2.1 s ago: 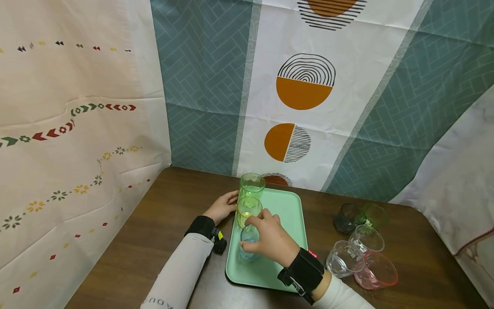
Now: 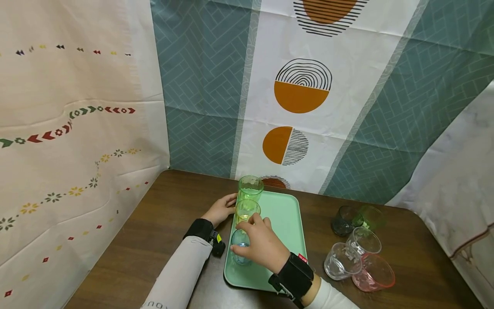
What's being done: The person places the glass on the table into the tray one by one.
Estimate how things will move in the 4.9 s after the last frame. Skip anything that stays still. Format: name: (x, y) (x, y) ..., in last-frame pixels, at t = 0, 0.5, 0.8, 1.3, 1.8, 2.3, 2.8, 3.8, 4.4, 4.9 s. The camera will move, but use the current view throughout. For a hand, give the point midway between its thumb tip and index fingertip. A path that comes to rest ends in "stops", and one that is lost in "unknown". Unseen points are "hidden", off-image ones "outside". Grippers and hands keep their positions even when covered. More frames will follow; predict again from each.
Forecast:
right hand: (231, 241) (233, 239) (237, 235) (263, 231) (289, 231) (314, 233) (328, 244) (333, 253) (332, 254) (329, 254)

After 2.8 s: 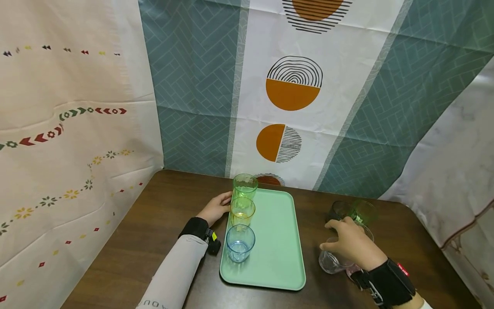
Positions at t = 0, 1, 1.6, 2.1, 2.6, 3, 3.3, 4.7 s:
clear glass: (333, 257) (334, 255) (335, 255) (334, 254) (333, 254) (331, 253) (325, 246) (290, 205)
right hand: (320, 239) (326, 248) (325, 248) (322, 249) (320, 248) (318, 247) (313, 241) (283, 201)

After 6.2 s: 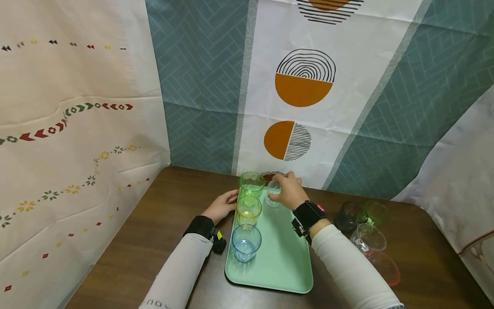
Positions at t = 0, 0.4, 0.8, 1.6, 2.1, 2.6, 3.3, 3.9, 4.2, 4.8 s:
right hand: (267, 189) (267, 188) (266, 186) (266, 184) (265, 184) (277, 188) (311, 194) (342, 200) (346, 204) (344, 207)

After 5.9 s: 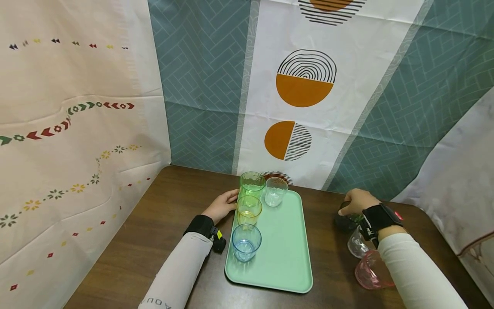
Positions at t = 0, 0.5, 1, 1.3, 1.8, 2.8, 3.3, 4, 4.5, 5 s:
dark gray glass: (346, 218) (345, 218) (343, 215) (338, 213) (328, 208) (298, 206) (287, 208) (273, 212) stops
right hand: (342, 208) (340, 207) (337, 207) (333, 204) (322, 196) (292, 196) (280, 198) (265, 204) stops

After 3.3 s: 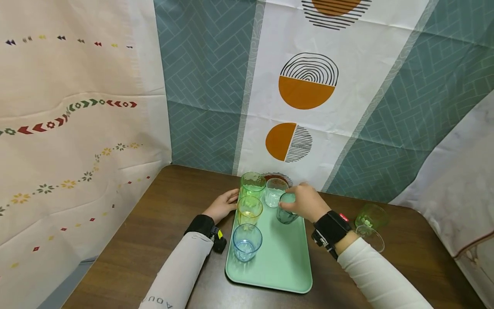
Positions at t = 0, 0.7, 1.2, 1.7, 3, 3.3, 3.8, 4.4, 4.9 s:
dark gray glass: (288, 209) (274, 212) stops
right hand: (281, 199) (266, 204) (266, 207) (265, 206) (264, 206) (269, 202) (292, 197) (323, 200) (348, 199)

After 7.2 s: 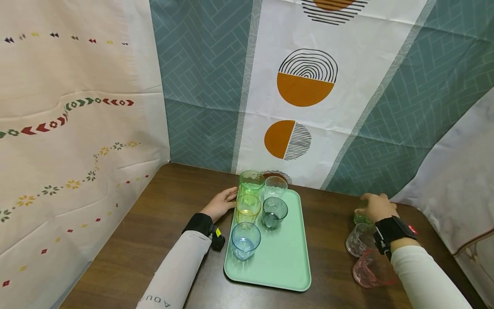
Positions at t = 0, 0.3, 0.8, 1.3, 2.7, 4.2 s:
green glass: (364, 215) (361, 212) (349, 206) (340, 202) (313, 225) (277, 244)
right hand: (358, 206) (354, 205) (338, 198) (331, 194) (303, 215) (269, 237)

